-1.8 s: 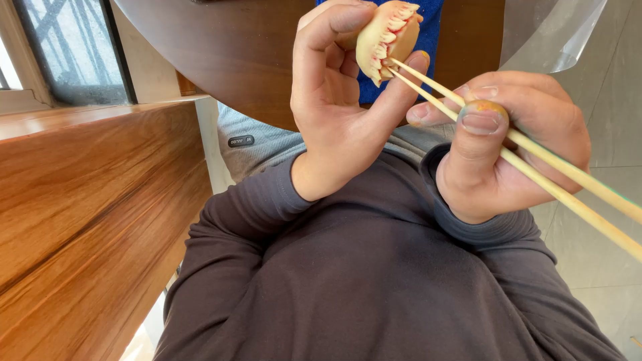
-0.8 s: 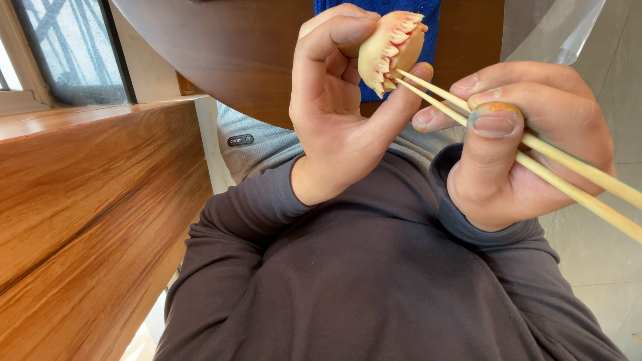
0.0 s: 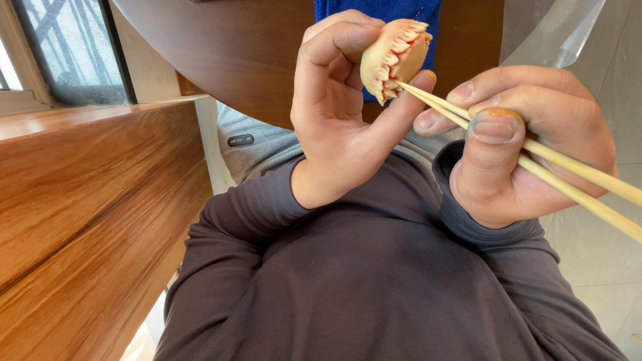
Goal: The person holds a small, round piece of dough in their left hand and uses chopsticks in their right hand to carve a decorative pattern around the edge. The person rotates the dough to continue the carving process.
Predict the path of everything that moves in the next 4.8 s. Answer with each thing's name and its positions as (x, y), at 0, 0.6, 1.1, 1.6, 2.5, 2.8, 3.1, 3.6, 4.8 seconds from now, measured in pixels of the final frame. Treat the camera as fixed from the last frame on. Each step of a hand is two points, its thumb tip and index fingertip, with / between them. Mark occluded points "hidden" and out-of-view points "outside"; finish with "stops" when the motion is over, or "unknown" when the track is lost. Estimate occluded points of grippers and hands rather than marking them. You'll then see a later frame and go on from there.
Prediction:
round cream and red dough pastry: (394, 58) (400, 62) (402, 65) (401, 65) (403, 67) (404, 67) (403, 67) (340, 46) (334, 43)
pair of pointed wooden chopsticks: (525, 152) (532, 160) (538, 162) (533, 161) (551, 169) (564, 175) (555, 172) (579, 36) hidden
left hand: (429, 81)/(371, 36) (434, 85)/(381, 40) (434, 87)/(382, 43) (434, 87)/(381, 44) (438, 92)/(387, 46) (435, 90)/(388, 46) (436, 91)/(388, 46) (360, 66)/(318, 23) (349, 62)/(320, 20)
right hand: (501, 103)/(477, 120) (515, 112)/(463, 132) (522, 109)/(472, 127) (510, 114)/(477, 125) (541, 131)/(508, 115) (565, 142)/(522, 126) (549, 139)/(514, 123) (609, 4)/(561, 27) unknown

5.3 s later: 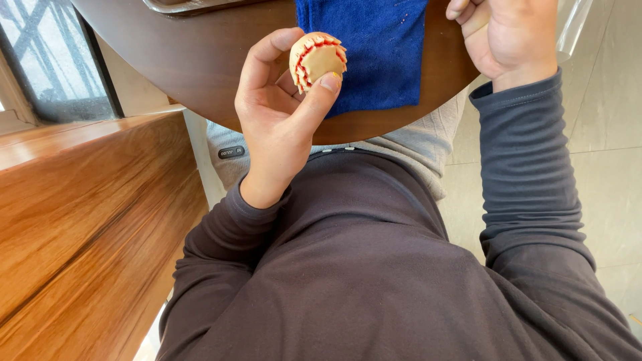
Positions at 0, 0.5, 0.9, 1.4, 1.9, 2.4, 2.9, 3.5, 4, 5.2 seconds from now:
round cream and red dough pastry: (318, 61) (321, 64) (323, 66) (333, 68) (359, 62) (382, 68) (382, 73) (384, 77) (383, 79) (385, 84)
pair of pointed wooden chopsticks: hidden (512, 16) (533, 15) (480, 1) (550, 83) (515, 181) (506, 177) (505, 180) (508, 182) (511, 185)
left hand: (335, 78)/(301, 36) (337, 81)/(304, 40) (341, 83)/(306, 43) (350, 87)/(318, 44) (382, 84)/(346, 40) (411, 90)/(367, 47) (413, 93)/(369, 50) (412, 100)/(369, 53) (412, 102)/(369, 55) (415, 109)/(370, 61)

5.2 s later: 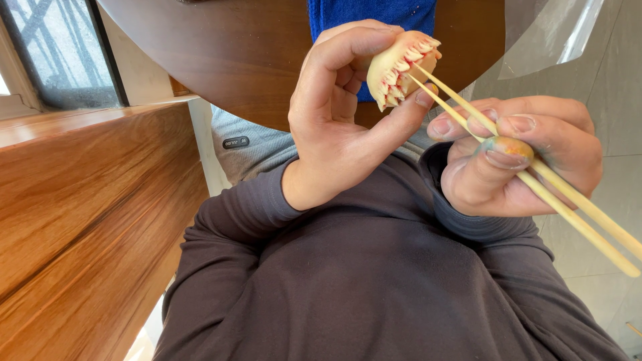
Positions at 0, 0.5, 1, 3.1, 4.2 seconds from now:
round cream and red dough pastry: (402, 67) (403, 67) (403, 68) (379, 21) (401, 26)
pair of pointed wooden chopsticks: (528, 167) (536, 183) (522, 176) outside (545, 119)
left hand: (430, 94)/(389, 42) (428, 92)/(387, 41) (425, 92)/(388, 42) (395, 50)/outside (429, 45)/outside
right hand: (513, 147)/(515, 122) (527, 162)/(522, 139) (505, 157)/(507, 130) outside (521, 70)/(494, 81)

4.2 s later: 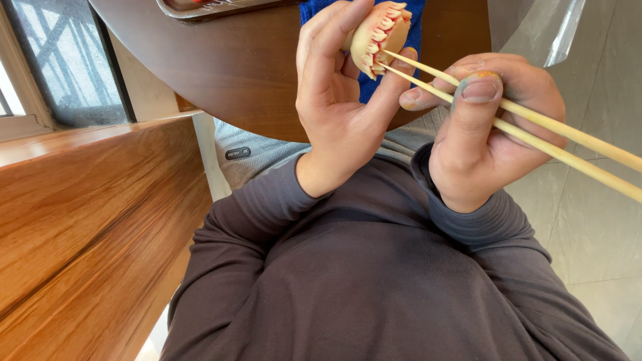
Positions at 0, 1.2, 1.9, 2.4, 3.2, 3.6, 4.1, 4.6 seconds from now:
round cream and red dough pastry: (379, 38) (377, 45) (379, 55) (380, 57) (386, 65) (387, 65) (387, 66) (391, 54)
pair of pointed wooden chopsticks: (512, 118) (509, 122) (511, 130) (511, 130) (520, 132) (519, 130) (548, 136) (548, 81)
left hand: (408, 55)/(364, 8) (409, 62)/(358, 14) (411, 71)/(362, 30) (412, 74)/(363, 32) (419, 81)/(371, 38) (419, 82)/(373, 38) (418, 84)/(374, 36) (412, 77)/(387, 12)
right hand: (483, 73)/(465, 85) (484, 74)/(477, 81) (482, 87)/(458, 100) (480, 83)/(467, 97) (503, 85)/(450, 112) (490, 103)/(465, 89) (542, 96)/(490, 95) (552, 42)/(512, 55)

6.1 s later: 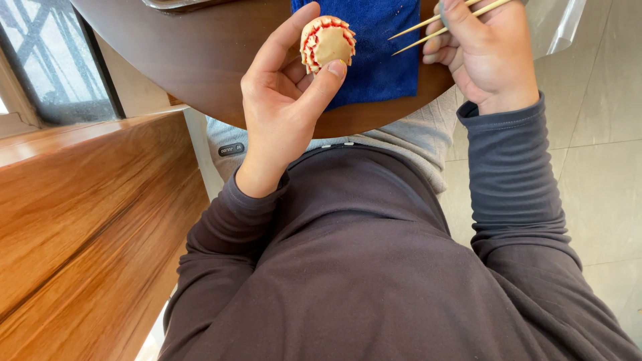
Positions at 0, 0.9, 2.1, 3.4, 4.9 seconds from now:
round cream and red dough pastry: (327, 44) (327, 45) (330, 44) (374, 55) (377, 64)
pair of pointed wooden chopsticks: (475, 6) (465, 1) (464, 2) (491, 151) (495, 153)
left hand: (341, 65)/(315, 10) (340, 66)/(316, 11) (344, 66)/(318, 8) (394, 76)/(361, 26) (402, 82)/(363, 35)
right hand: outside/(444, 13) outside/(432, 4) outside/(427, 2) (464, 121)/(477, 109) (471, 121)/(485, 111)

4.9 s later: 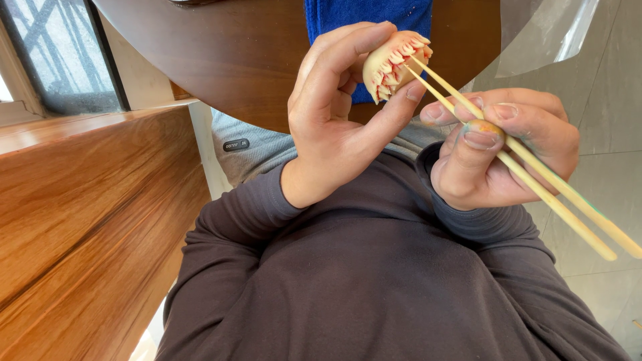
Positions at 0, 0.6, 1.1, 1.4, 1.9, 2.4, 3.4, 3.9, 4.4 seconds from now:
round cream and red dough pastry: (395, 63) (397, 63) (395, 64) (396, 64) (390, 63) (388, 60) (373, 29) (372, 33) (404, 43)
pair of pointed wooden chopsticks: (511, 154) (510, 153) (516, 157) (514, 155) (538, 156) (533, 97) (538, 65) (546, 75) (548, 92)
left hand: (419, 83)/(383, 34) (419, 84)/(384, 32) (419, 86)/(384, 36) (419, 87)/(383, 37) (412, 85)/(373, 31) (402, 85)/(376, 26) (339, 43)/outside (332, 32)/outside (369, 57)/(387, 9)
right hand: (488, 122)/(502, 113) (486, 121)/(500, 113) (494, 126)/(508, 117) (489, 125)/(504, 114) (520, 120)/(531, 115) (435, 71)/(440, 77) (511, 27)/(503, 38) (523, 41)/(515, 48) (517, 57)/(516, 60)

